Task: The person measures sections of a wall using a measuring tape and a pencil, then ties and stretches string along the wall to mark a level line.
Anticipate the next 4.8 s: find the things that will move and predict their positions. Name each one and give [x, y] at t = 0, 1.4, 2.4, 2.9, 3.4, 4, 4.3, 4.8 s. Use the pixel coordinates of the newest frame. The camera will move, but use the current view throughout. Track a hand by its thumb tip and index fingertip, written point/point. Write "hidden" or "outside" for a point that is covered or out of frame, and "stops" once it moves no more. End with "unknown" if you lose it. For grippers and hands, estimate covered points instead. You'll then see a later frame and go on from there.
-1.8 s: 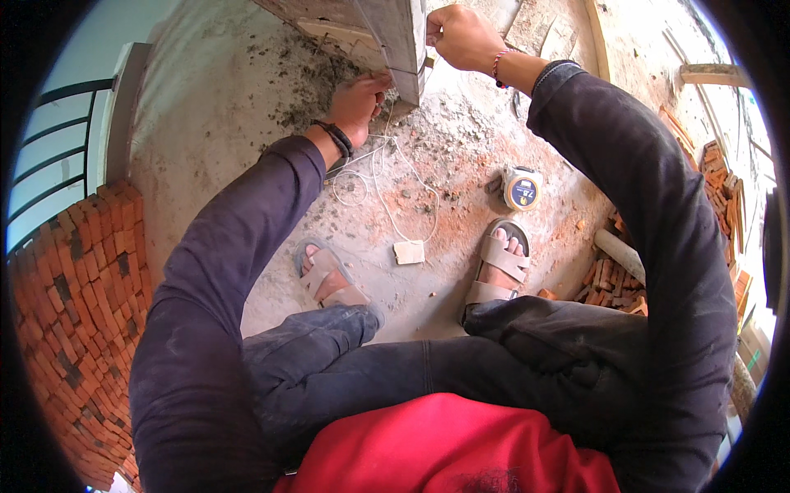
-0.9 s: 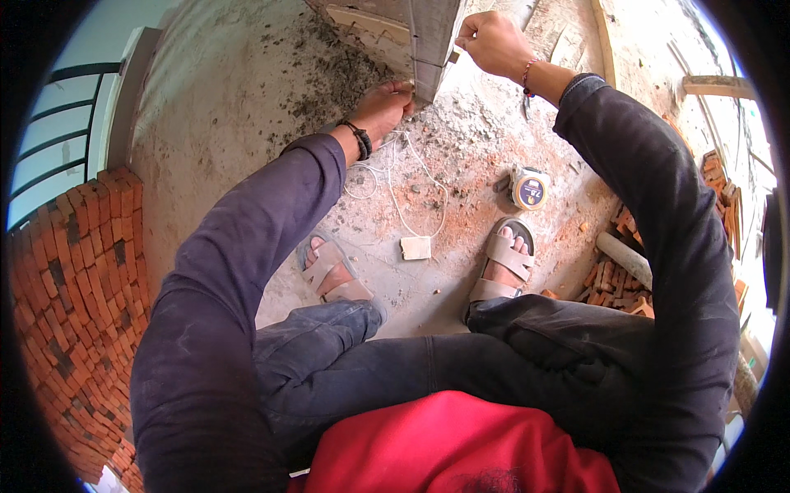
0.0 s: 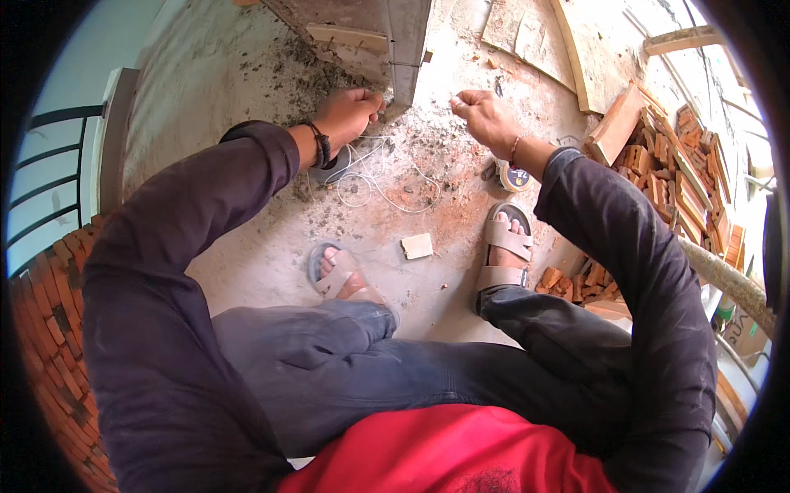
thin white string: [374, 154] [380, 143] [384, 141] [384, 143] [383, 141] [384, 140] [385, 138] [382, 134]
left hand: [383, 99]/[384, 108] [394, 105]/[390, 115] [390, 104]/[392, 115] [391, 103]/[393, 115] [386, 97]/[374, 94] [389, 100]/[393, 101] [384, 95]/[383, 93] [355, 102]/[358, 94]
right hand: [449, 102]/[452, 111] [411, 102]/[400, 109] [396, 109]/[393, 118] [394, 111]/[396, 116] [392, 112]/[394, 115] [396, 113]/[398, 116] [395, 114]/[395, 117] [389, 112]/[390, 116]

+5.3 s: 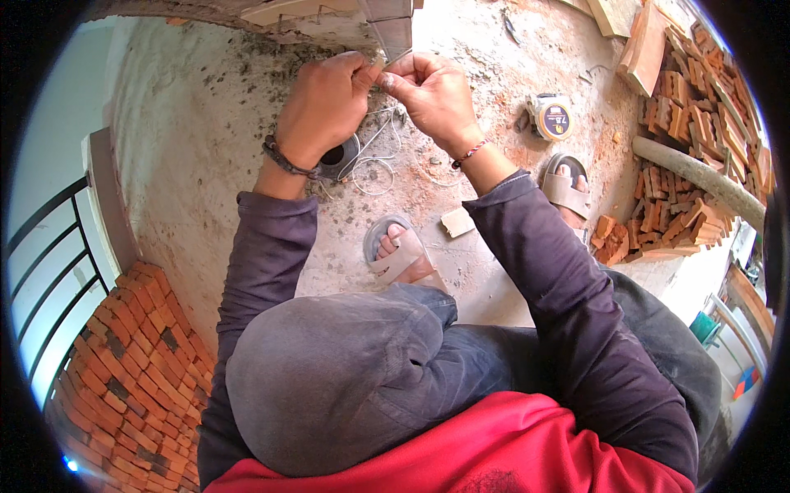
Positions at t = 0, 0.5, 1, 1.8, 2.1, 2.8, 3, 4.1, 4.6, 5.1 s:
thin white string: [386, 108] [394, 53] [368, 70] [377, 92] [372, 84] [374, 65] [370, 61] [359, 99] [349, 101] [357, 114]
left hand: [384, 68]/[364, 72] [362, 44]/[350, 43] [366, 43]/[355, 41] [373, 42]/[361, 44] [363, 39]/[371, 44] [362, 38]/[364, 51] [361, 36]/[360, 48] [366, 66]/[363, 59] [357, 53]/[368, 58] [361, 50]/[378, 57]
right hand: [381, 81]/[389, 83] [417, 68]/[425, 71] [361, 69]/[365, 80] [380, 77]/[387, 77] [375, 86]/[381, 93] [437, 48]/[455, 70] [421, 76]/[435, 99] [369, 59]/[370, 52] [373, 52]/[374, 54] [368, 66]/[373, 61]

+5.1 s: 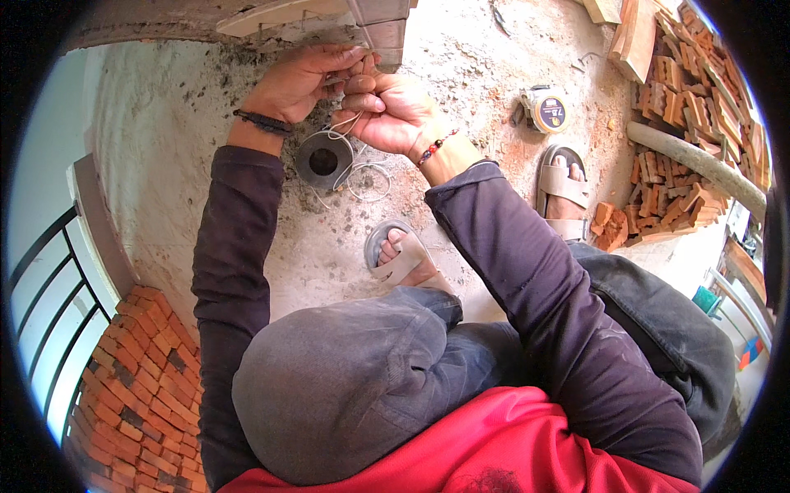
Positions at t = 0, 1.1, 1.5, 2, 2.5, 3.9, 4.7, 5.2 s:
thin white string: [349, 121] [362, 121] [366, 114] [366, 112] [371, 112] [379, 106] [365, 114] [365, 114]
left hand: [349, 53]/[366, 59] [367, 64]/[377, 65] [385, 54]/[382, 61] [375, 63]/[382, 61] [384, 59]/[387, 64] [374, 60]/[353, 53] [374, 86]/[342, 72] [463, 174]/[449, 150]
right hand: [357, 70]/[362, 64] [364, 73]/[353, 77] [381, 75]/[377, 70] [376, 76]/[369, 76] [381, 73]/[378, 73] [409, 68]/[404, 60] [592, 102]/[575, 78] [539, 137]/[538, 90]

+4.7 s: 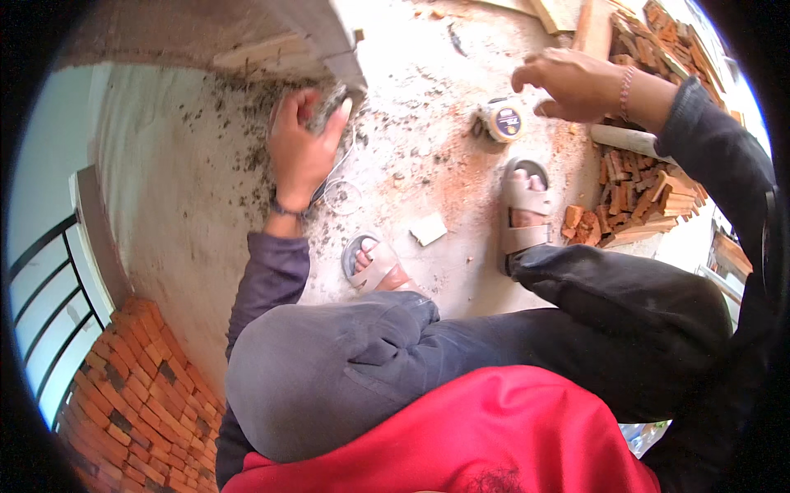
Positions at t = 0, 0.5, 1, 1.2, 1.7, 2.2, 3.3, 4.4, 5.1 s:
tape measure with round dark blue and yellow label: [501, 121] [497, 125] [485, 163] [508, 136] [587, 62] [482, 84] [471, 101] [572, 101] [502, 106]
left hand: [343, 110]/[317, 99] [413, 178]/[402, 160] [456, 172]/[427, 164] [375, 174]/[363, 170] [354, 175]/[347, 175] [383, 46]/[371, 48] [373, 40]/[374, 48] [363, 137]/[367, 135] [459, 127]/[453, 125]
right hand: [541, 108]/[524, 88] [500, 148]/[497, 105] [496, 202]/[452, 162] [509, 172]/[483, 152] [562, 39]/[557, 37] [491, 31]/[481, 37] [464, 45]/[455, 47] [532, 85]/[522, 78] [395, 44]/[394, 51]

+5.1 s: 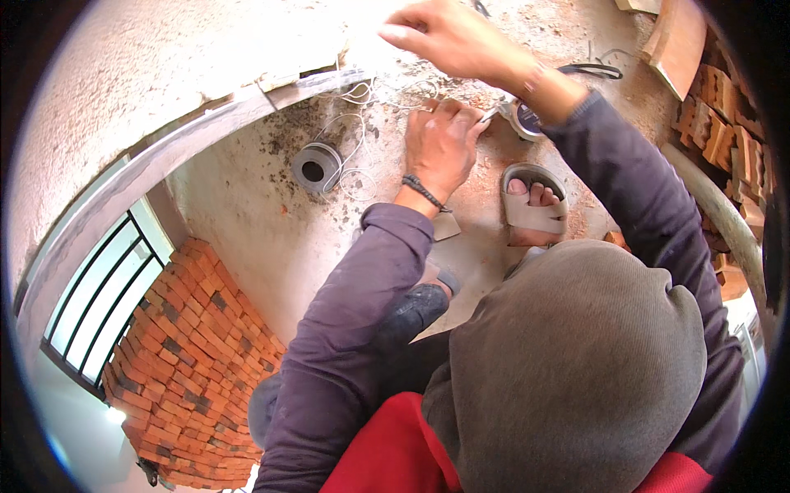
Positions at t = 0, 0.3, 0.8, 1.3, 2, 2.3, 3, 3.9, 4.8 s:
tape measure with round dark blue and yellow label: [525, 117] [530, 114] [538, 110] [538, 110] [538, 110] [538, 110] [538, 110] [520, 143] [644, 178]
thin white string: [360, 99] [342, 88] [343, 90] [341, 96] [318, 112] [343, 99] [354, 94] stops
left hand: [484, 123]/[476, 119] [486, 130]/[478, 122] [356, 94]/[358, 83] [337, 96]/[352, 85] [319, 96]/[339, 86] [311, 100]/[316, 94] [323, 93]/[321, 85] [502, 133]/[489, 108] [322, 194]/[319, 191]
right hand: [385, 31]/[392, 34] [335, 32]/[343, 47] [347, 64]/[353, 74] [341, 78]/[348, 89] [328, 124]/[331, 125] [340, 63]/[345, 67] [360, 59]/[365, 59] [522, 181]/[512, 107] [622, 124]/[621, 127]

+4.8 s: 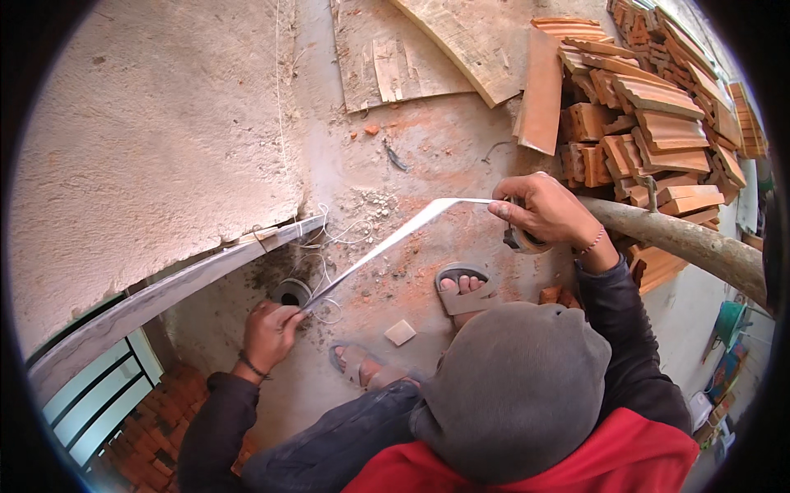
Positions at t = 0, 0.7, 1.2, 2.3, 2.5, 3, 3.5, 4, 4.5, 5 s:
tape measure with round dark blue and yellow label: [528, 234] [419, 225] [402, 207] [515, 234] [492, 235] [456, 207] stops
left hand: [301, 315]/[298, 312] [331, 172]/[332, 178] [328, 175]/[328, 181] [373, 231]/[372, 228] [407, 230]/[403, 223] [384, 284]/[383, 269] [283, 386]/[282, 386] [328, 373]/[327, 375] [342, 370]/[342, 372] [368, 370]/[367, 374]
right hand: [497, 206]/[503, 207] [392, 188]/[400, 184] [368, 170]/[385, 170] [486, 214]/[494, 197] [468, 232]/[469, 209] [423, 130]/[431, 110] outside outside outside outside

